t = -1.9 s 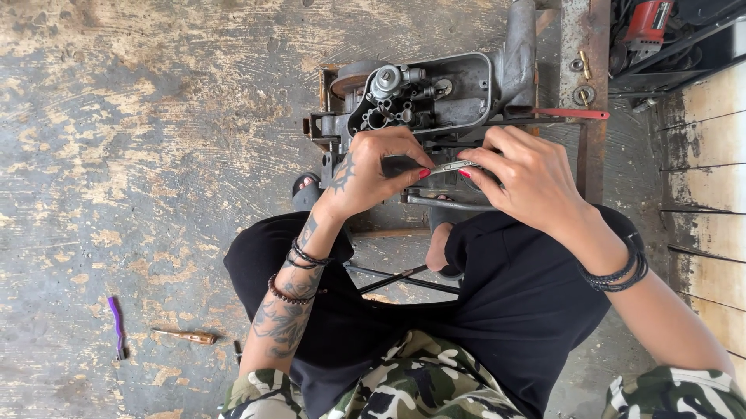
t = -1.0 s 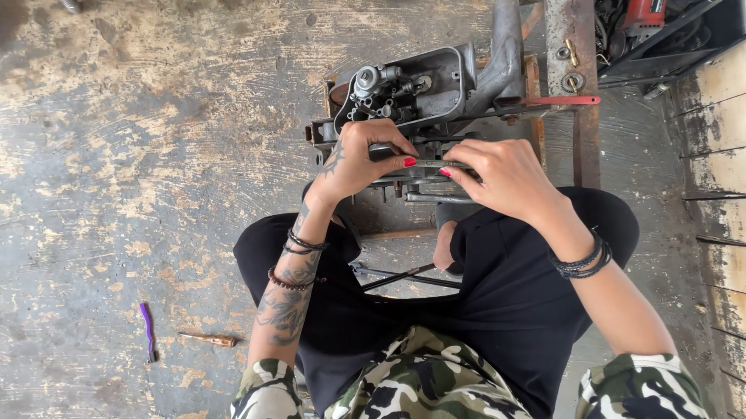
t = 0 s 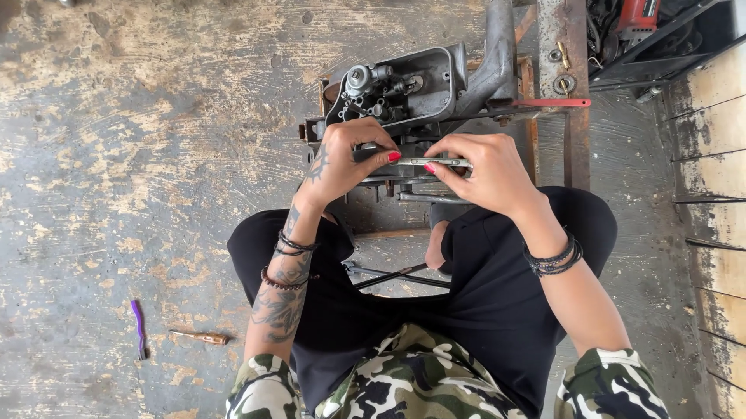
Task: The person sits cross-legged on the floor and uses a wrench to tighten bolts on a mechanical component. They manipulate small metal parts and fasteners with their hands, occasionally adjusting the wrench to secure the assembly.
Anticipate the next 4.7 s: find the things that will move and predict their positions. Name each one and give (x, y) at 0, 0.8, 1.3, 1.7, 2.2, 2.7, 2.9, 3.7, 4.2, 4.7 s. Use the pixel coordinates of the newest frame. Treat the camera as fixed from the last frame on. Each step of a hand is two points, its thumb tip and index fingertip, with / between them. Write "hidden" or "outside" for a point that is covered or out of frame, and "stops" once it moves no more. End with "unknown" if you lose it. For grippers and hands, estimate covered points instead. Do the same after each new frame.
left hand: (399, 154)/(395, 152) (394, 165)/(386, 155) (391, 170)/(374, 110) (392, 171)/(378, 112) (394, 170)/(380, 116) (390, 173)/(379, 116) (390, 173)/(379, 118) (387, 174)/(381, 117) (390, 171)/(386, 121) (389, 162)/(387, 133)
right hand: (433, 159)/(427, 156) (396, 162)/(390, 165) (394, 162)/(405, 157) (396, 164)/(397, 165) (395, 163)/(398, 161) (395, 163)/(401, 160) (399, 161)/(398, 160) (401, 161)/(400, 156) (429, 170)/(428, 159) (427, 163)/(436, 160)

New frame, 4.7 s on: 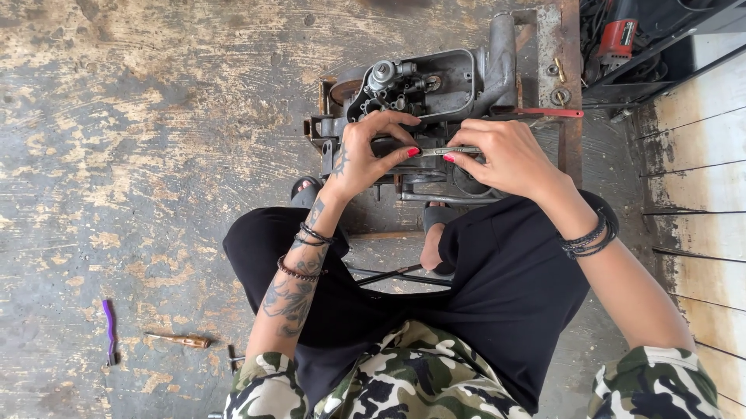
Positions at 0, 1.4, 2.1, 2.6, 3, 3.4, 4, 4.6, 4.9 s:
silver combination wrench: (449, 151) (452, 146) (444, 155) (439, 178) (444, 185) (440, 179) (448, 176) (447, 161) (448, 164)
left hand: (418, 150)/(419, 122) (412, 158)/(422, 127) (431, 142)/(431, 121) (434, 142)/(433, 124) (465, 90)/(443, 74) (470, 92)/(433, 53) (468, 98)/(440, 56) (462, 97)/(434, 53) (456, 93)/(444, 59)
right hand: (450, 155)/(457, 153) (451, 149)/(448, 145) (457, 152)/(445, 155) (439, 180)/(428, 188) (443, 185)/(440, 201) (444, 183)/(432, 192) (453, 180)/(443, 180) (454, 158)/(457, 168) (458, 161)/(446, 166)

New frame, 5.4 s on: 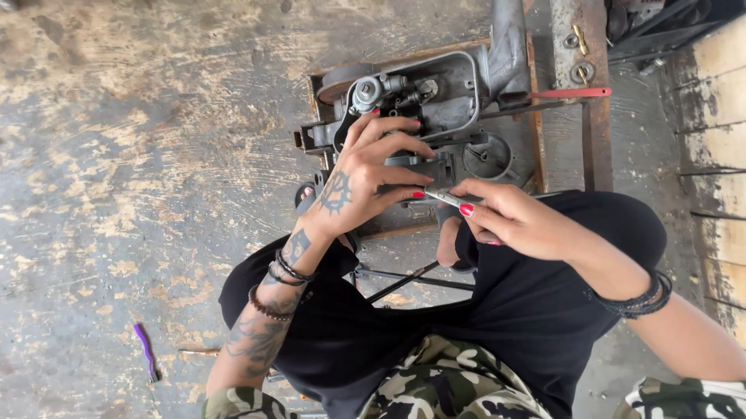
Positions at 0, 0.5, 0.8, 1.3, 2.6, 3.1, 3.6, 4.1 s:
silver combination wrench: (452, 201) (436, 216) (436, 214) (394, 214) (383, 208) (390, 215) (396, 220) (400, 224)
left hand: (427, 195)/(429, 188) (431, 192)/(423, 186) (417, 183)/(426, 168) (383, 164)/(389, 152) (364, 240)/(359, 202) (367, 243)/(364, 200) (377, 192)/(378, 177) (393, 184)/(402, 172)
right hand: (468, 208)/(448, 208) (438, 229)/(422, 234) (446, 239)/(428, 245) (368, 226)/(346, 250) (373, 262)/(363, 257) (377, 222)/(368, 234) (380, 232)/(370, 233) (385, 240)/(376, 242)

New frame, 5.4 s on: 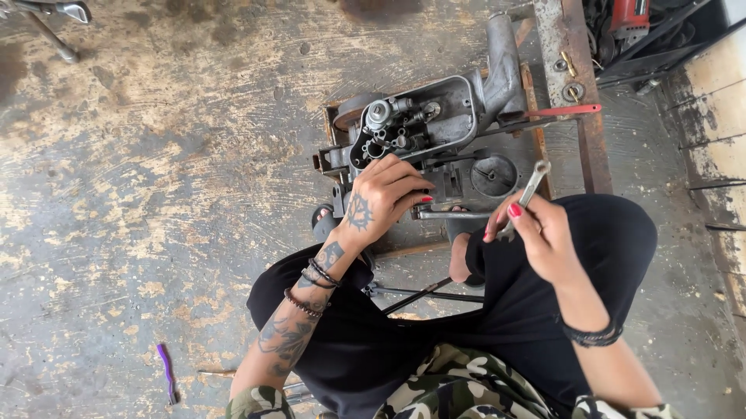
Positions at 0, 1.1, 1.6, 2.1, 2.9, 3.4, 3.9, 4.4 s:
silver combination wrench: (526, 197) (474, 191) (444, 197) (427, 196) (455, 201) (452, 203) (451, 196) (450, 197)
left hand: (431, 190)/(427, 186) (428, 200)/(427, 182) (407, 193)/(411, 177) (402, 197)/(410, 183) (412, 195)/(424, 178) (418, 193)/(426, 184) (419, 200)/(425, 183) (422, 201)/(424, 182)
right hand: (507, 208)/(496, 228) (486, 200)/(479, 200) (431, 209)/(446, 193) (421, 198)/(428, 190) (458, 200)/(458, 199) stops

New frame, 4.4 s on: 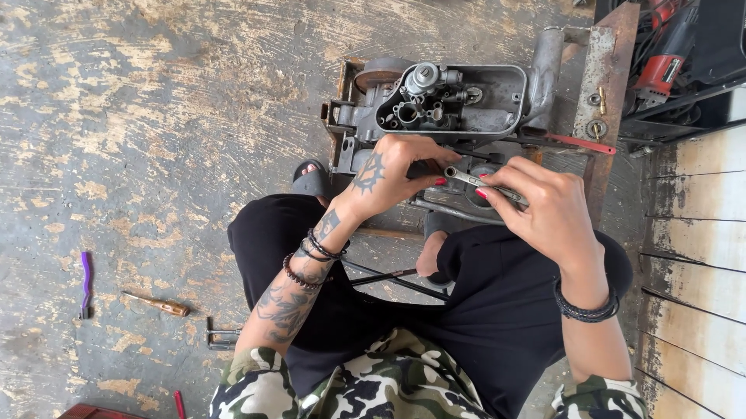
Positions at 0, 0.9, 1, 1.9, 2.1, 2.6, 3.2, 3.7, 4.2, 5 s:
silver combination wrench: (477, 183) (485, 176) (485, 176) (472, 132) (446, 128) (453, 167) (462, 213) (495, 163) (444, 141) (449, 211)
left hand: (445, 178)/(457, 159) (451, 177)/(454, 166) (450, 174)/(453, 164) (458, 180)/(437, 170) (442, 167)/(429, 162) (314, 88)/(330, 91) (436, 185)/(457, 171) (455, 180)/(454, 170) (461, 187)/(431, 147) (417, 167)/(435, 154)
right hand: (485, 187)/(488, 187) (484, 177)/(484, 175) (483, 176)/(482, 174) (496, 97)/(488, 79) (428, 102)/(430, 73) (362, 158)/(363, 159) (455, 258)/(455, 260) (529, 155)/(528, 143) (422, 108)/(434, 64) (433, 260)/(428, 258)

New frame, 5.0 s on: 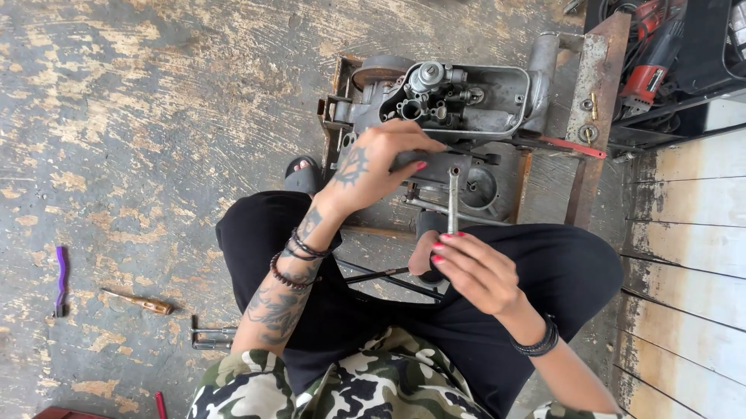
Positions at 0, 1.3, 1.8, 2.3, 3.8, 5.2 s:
silver combination wrench: (453, 209) (529, 131) (543, 137) (542, 128) (555, 131) (549, 139)
small metal bolt: hidden (544, 91) (548, 117) (545, 106) (542, 114) (531, 124)
left hand: (421, 166)/(440, 153) (546, 109)/(558, 71) (550, 144)/(563, 103) (553, 128)/(562, 94) (556, 125)/(572, 82) (541, 128)/(539, 103)
right hand: (437, 258)/(432, 256) (544, 118)/(522, 127) (556, 132)/(539, 148) (549, 122)/(536, 139) (547, 126)/(559, 103) (516, 149)/(536, 119)

